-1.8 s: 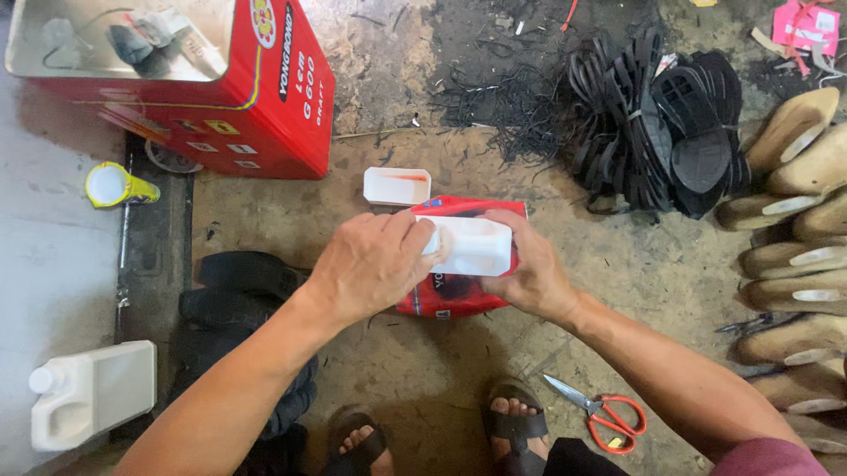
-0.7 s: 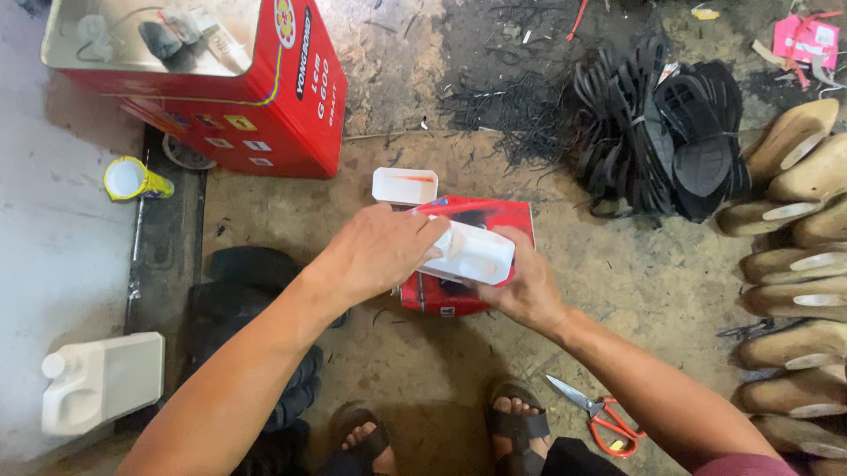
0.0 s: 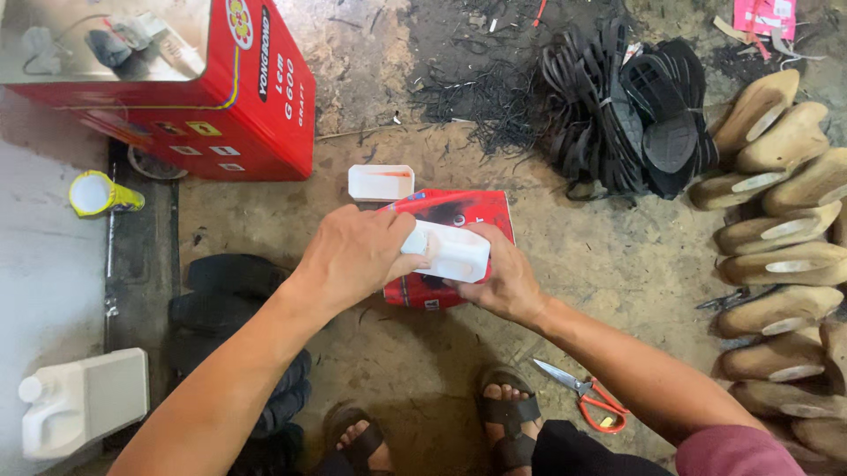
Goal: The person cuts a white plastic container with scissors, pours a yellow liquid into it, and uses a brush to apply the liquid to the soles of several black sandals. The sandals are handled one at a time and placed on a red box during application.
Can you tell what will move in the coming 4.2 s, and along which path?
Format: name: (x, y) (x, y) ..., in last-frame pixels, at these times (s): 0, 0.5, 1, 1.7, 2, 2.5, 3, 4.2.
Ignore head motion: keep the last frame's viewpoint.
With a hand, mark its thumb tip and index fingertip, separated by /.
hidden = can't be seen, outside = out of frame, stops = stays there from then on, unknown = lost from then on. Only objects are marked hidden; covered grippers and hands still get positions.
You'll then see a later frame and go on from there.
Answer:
white plastic jug: (450, 253) (451, 252) (451, 251) (485, 192) (511, 146) (492, 146) (492, 140) (505, 128)
small white screw cap: (413, 242) hidden hidden (318, 236) (319, 243) stops
small white cut plastic tray: (381, 182) (381, 182) (381, 182) (381, 182) (381, 182) (394, 159) (413, 164) (419, 169)
left hand: (419, 265)/(405, 232) (416, 268)/(416, 231) (431, 255)/(401, 230) (329, 243)/(315, 230) (351, 222)/(344, 172) (386, 191)/(369, 153) (405, 200)/(388, 163) (410, 202)/(392, 164)
right hand: (454, 284)/(465, 227) (454, 284)/(465, 227) (459, 285)/(469, 227) (498, 229)/(524, 168) (514, 180)/(550, 121) (506, 173)/(520, 122) (519, 165)/(518, 115) (521, 145)/(503, 119)

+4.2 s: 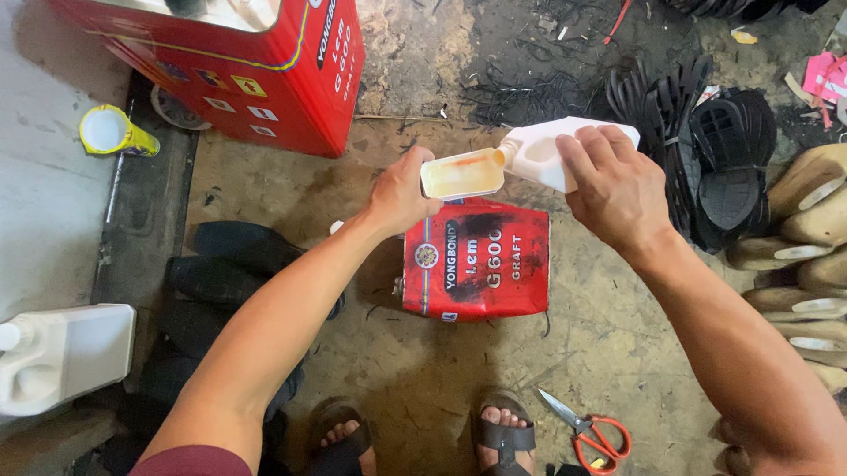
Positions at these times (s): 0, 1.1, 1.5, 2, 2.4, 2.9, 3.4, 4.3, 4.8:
white plastic jug: (562, 151) (559, 154) (550, 160) (570, 190) (570, 194) (573, 192) (574, 229) (523, 277) (506, 268)
small white screw cap: (336, 227) (336, 227) (336, 227) (336, 227) (336, 227) (336, 227) (377, 235) (513, 260) (506, 252)
small white cut plastic tray: (462, 175) (463, 175) (464, 171) (449, 151) (448, 159) stops
left hand: (437, 203)/(428, 161) (438, 204)/(429, 162) (439, 201)/(430, 160) (430, 183)/(419, 144) (429, 192)/(421, 151) (359, 219)/(354, 194) (349, 225)/(351, 215) (498, 257)/(544, 218) (488, 313)/(503, 272)
right hand: (574, 172)/(564, 141) (575, 180)/(564, 141) (568, 192)/(588, 141) (567, 216)/(612, 179) (570, 224)/(611, 188) (575, 218)/(616, 190) (580, 268)/(631, 228) (523, 274)/(534, 238) (511, 265)/(507, 232)

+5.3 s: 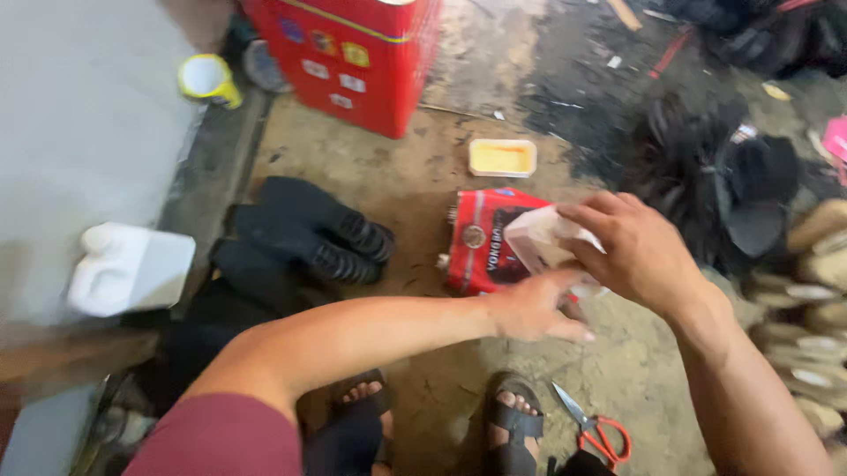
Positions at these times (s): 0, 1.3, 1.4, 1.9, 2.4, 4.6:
white plastic jug: (545, 242) (540, 248) (541, 247) (541, 246) (534, 223) (166, 179)
small white screw cap: hidden hidden (563, 224) (568, 219) (562, 198) (140, 140)
left hand: (592, 341)/(608, 284) (564, 312)/(577, 289) (561, 307)/(574, 287) (569, 300)/(578, 281) (537, 244)/(545, 229) (262, 391)/(258, 374)
right hand: (557, 247)/(567, 207) (558, 234)/(572, 207) (555, 230)/(563, 201) (556, 224)/(572, 210) (564, 204)/(588, 191) (519, 138)/(511, 118)

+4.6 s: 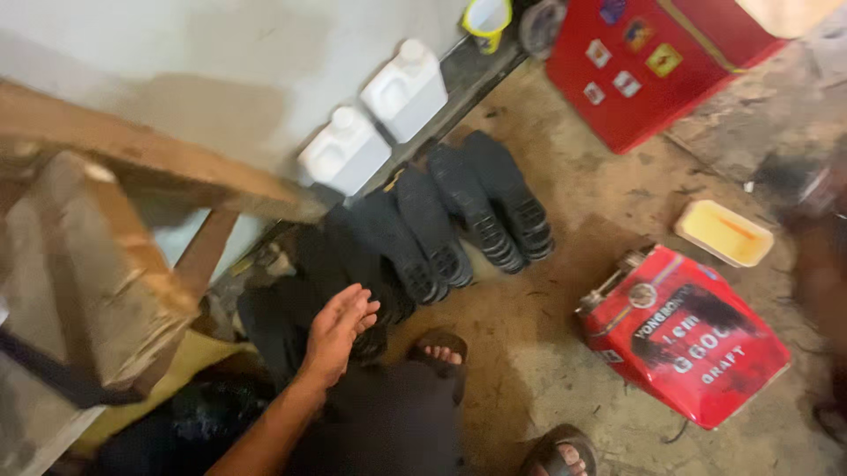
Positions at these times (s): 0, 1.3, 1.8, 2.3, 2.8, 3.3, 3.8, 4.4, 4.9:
small white cut plastic tray: (724, 234) (724, 234) (724, 234) (724, 234) (724, 234) (724, 234) (724, 234) (712, 250) (736, 293)
small dented red glue can: (686, 336) (686, 336) (686, 336) (686, 336) (643, 369) (659, 347) stops
stack of black soles: hidden (324, 244) (458, 194) (590, 204) (603, 201) stops
small stubby applicator brush: hidden (629, 287) (600, 317) (603, 331) (683, 364) (735, 334) (770, 263) (755, 258) (778, 315)
left hand: (360, 302)/(360, 285) (322, 230)/(332, 231) (436, 206)/(440, 182) (591, 205)/(583, 207) (579, 274)/(610, 236) (551, 354)/(599, 336) (678, 274)/(671, 219) (701, 224)/(663, 203) (735, 262)/(699, 235)
right hand: (768, 233)/(774, 207) (632, 307)/(644, 287) (603, 340)/(611, 320) (603, 348)/(611, 328) (679, 370)/(693, 363) (731, 334)/(738, 327) (759, 259)/(769, 252) (746, 249)/(748, 245) (770, 303)/(771, 301)

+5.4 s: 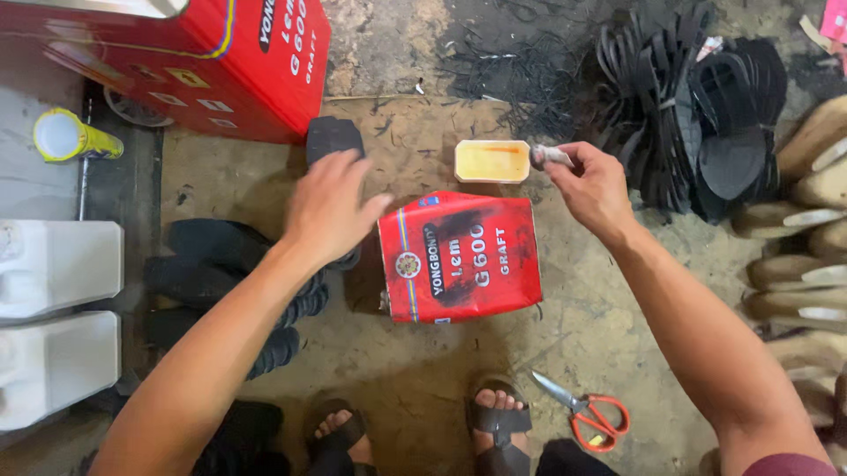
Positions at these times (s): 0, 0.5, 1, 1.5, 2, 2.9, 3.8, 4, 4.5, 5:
black sandal sole: hidden (315, 194) (460, 266) (471, 259) (471, 251) (458, 259) (466, 253) stops
small stubby applicator brush: (548, 156) (544, 164) (519, 153) (508, 155) (509, 154) (470, 232) (480, 270) (503, 244) (446, 273) (501, 155)
left hand: (385, 204)/(367, 164) (311, 237)/(303, 209) (394, 337)/(406, 303) (412, 322)/(420, 299) (418, 328)/(421, 298) (406, 326)/(409, 301) (405, 326)/(410, 301) (406, 325)/(410, 301) (408, 326)/(413, 302) (396, 323)/(404, 299)
right hand: (543, 161)/(550, 156) (537, 159)/(542, 152) (507, 150)/(507, 147) (489, 149)/(493, 144) (488, 147)/(494, 140) (477, 250)/(473, 231) (503, 281)/(492, 266) (511, 262)/(502, 250) (464, 273)/(452, 261) (484, 150)/(486, 146)

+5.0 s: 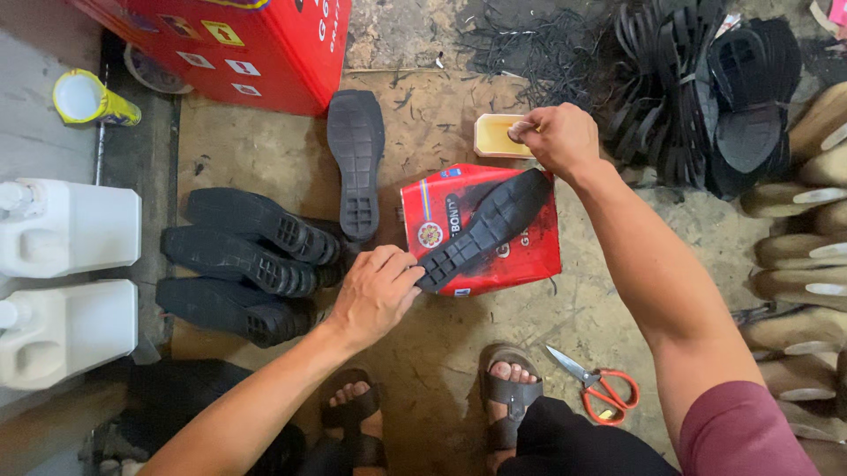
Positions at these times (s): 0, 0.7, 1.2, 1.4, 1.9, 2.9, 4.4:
small stubby applicator brush: (519, 131) (511, 213) (522, 195) (462, 245) (439, 260) (456, 279) (480, 261)
left hand: (413, 296)/(421, 271) (416, 285)/(418, 264) (419, 278)/(422, 252) (419, 277)/(422, 246) (405, 262)/(412, 227) (417, 266)/(421, 224) (430, 288)/(431, 237)
right hand: (502, 125)/(503, 122) (528, 213)/(517, 203) (512, 216)/(506, 205) (483, 246)/(475, 234) (457, 274)/(445, 256) (490, 284)/(479, 266) (492, 277)/(488, 255)

